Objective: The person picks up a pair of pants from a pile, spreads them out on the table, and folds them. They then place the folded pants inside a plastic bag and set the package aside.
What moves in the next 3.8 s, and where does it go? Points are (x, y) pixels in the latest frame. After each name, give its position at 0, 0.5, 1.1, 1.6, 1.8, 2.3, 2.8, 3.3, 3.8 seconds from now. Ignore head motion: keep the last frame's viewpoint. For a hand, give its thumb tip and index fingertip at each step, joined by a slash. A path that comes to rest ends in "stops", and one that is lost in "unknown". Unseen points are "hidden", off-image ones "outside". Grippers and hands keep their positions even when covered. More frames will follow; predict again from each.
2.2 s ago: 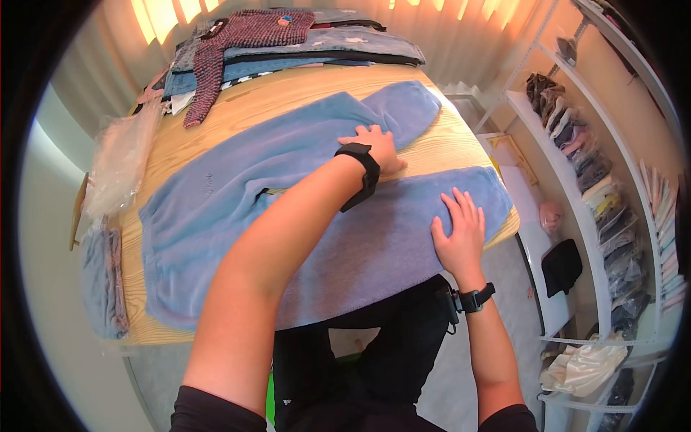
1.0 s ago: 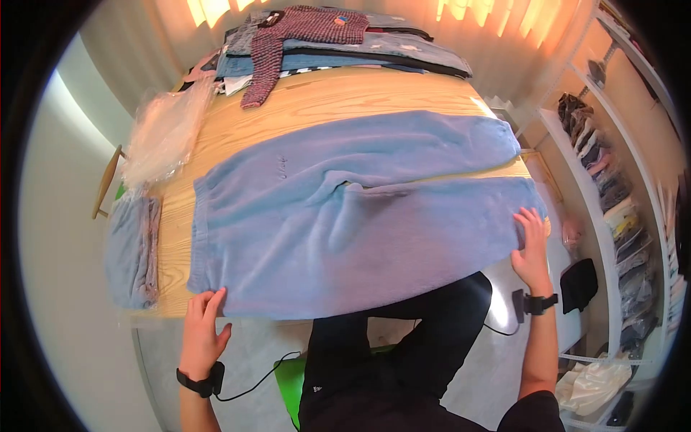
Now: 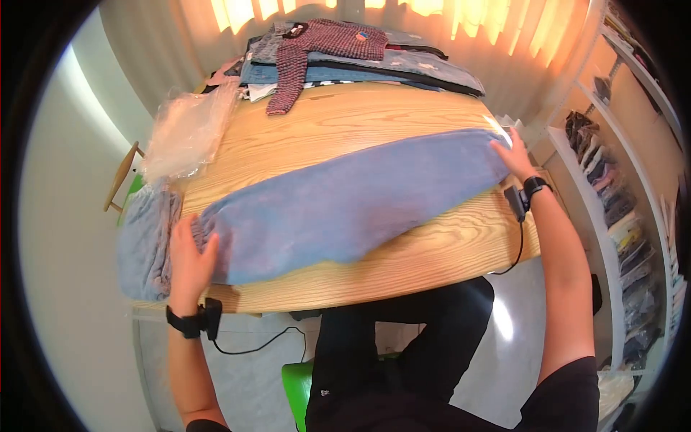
light blue fleece pants: (351, 205) (363, 221) (359, 211) (355, 215) (373, 219) (369, 227) (367, 223) (400, 216) (409, 215)
left hand: (210, 239)/(192, 216) (216, 254)/(202, 227) (188, 203)/(180, 197) (209, 230)/(193, 221) (211, 232)/(203, 225) (208, 242)/(221, 235) (211, 248)/(226, 238) (220, 251)/(228, 241) (259, 269)/(266, 253)
right hand: (492, 143)/(510, 128) (513, 188)/(526, 175) (534, 163)/(538, 164) (522, 188)/(524, 194) (545, 172)/(545, 175) (522, 160)/(518, 149) (490, 203)/(486, 205) (551, 109)/(528, 84) (490, 182)/(487, 155)

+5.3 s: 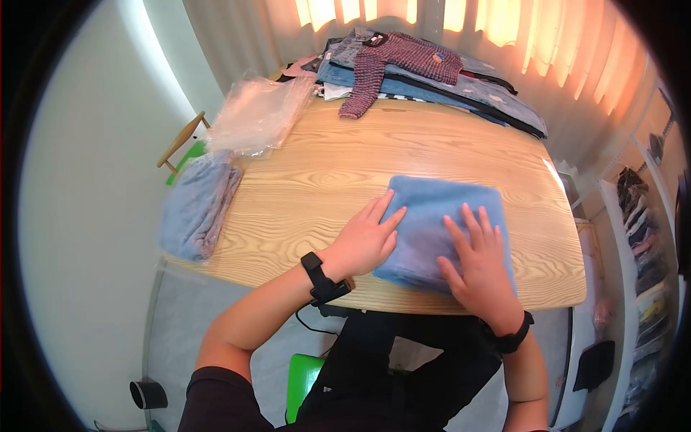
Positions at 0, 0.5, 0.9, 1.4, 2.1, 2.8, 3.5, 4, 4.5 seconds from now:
light blue fleece pants: (441, 232) (437, 232) (445, 233) (480, 258) (524, 291) (524, 300) (503, 331) (486, 338) (465, 356)
clear plastic bag: (259, 114) (259, 114) (262, 109) (276, 106) (393, 156) (381, 170) (433, 192) (412, 172) (421, 226)
left hand: (390, 235)/(403, 208) (358, 194)/(364, 181) (267, 121)/(262, 104) (256, 91)/(254, 89) (310, 206)/(316, 209) (397, 199)/(389, 178) (423, 143)/(421, 144) (346, 226)/(347, 232) (414, 328)/(424, 319)
right hand: (446, 260)/(455, 219) (422, 269)/(425, 233) (439, 274)/(444, 239) (484, 297)/(490, 270) (551, 324)/(569, 301) (530, 330)/(520, 320) (527, 334)/(498, 318) (524, 367)/(499, 352) (471, 332)/(444, 313)

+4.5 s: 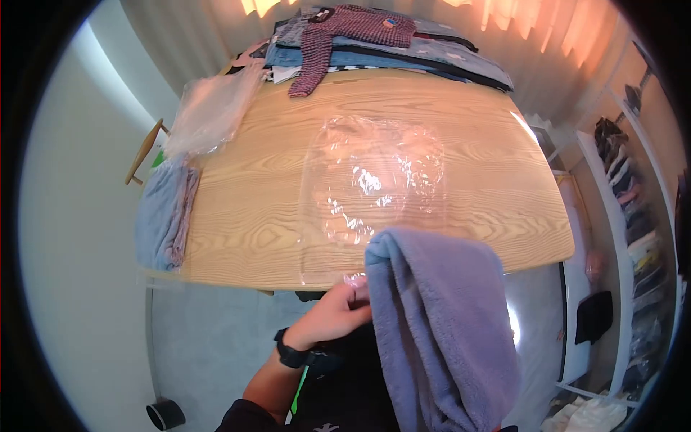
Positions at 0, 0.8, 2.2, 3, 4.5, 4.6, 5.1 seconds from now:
light blue fleece pants: (445, 329) (354, 367) (404, 316) (393, 303) (364, 275) (368, 267) (345, 207)
clear plastic bag: (374, 194) (377, 204) (370, 182) (348, 194) (359, 214) (357, 215) (348, 224)
left hand: (382, 306)/(392, 295) (305, 235)/(302, 229) (319, 254)/(309, 237) (322, 270)/(325, 257) (359, 312)/(362, 290) (368, 319)/(370, 297) (359, 320)/(365, 297)
right hand: (448, 302)/(417, 284) (426, 330)/(397, 314) (442, 335)/(414, 313) (438, 323)/(422, 304) (402, 331)/(422, 276) (406, 318)/(420, 273) (375, 251)/(406, 206)

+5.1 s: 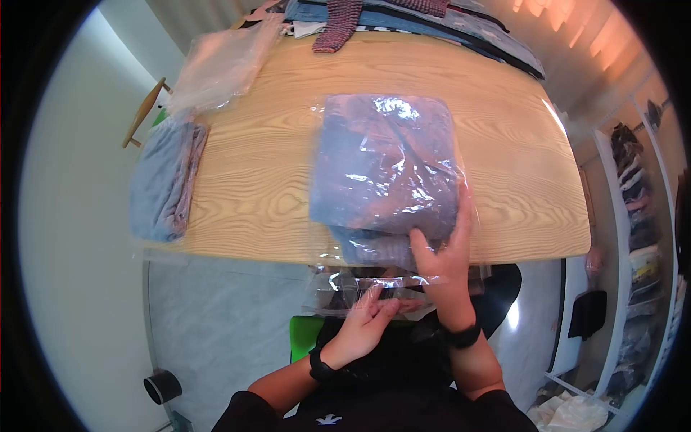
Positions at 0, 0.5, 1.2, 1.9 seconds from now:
light blue fleece pants: (385, 175) (382, 176) (384, 174) (120, 164)
clear plastic bag: (389, 194) (379, 195) (385, 190) (121, 174)
left hand: (395, 303)/(399, 277) (286, 265)/(296, 262) (341, 187)/(342, 169) (79, 191)/(93, 182)
right hand: (423, 229)/(462, 183) (507, 270)/(522, 230) (417, 267)/(430, 210) (438, 258)/(440, 208)

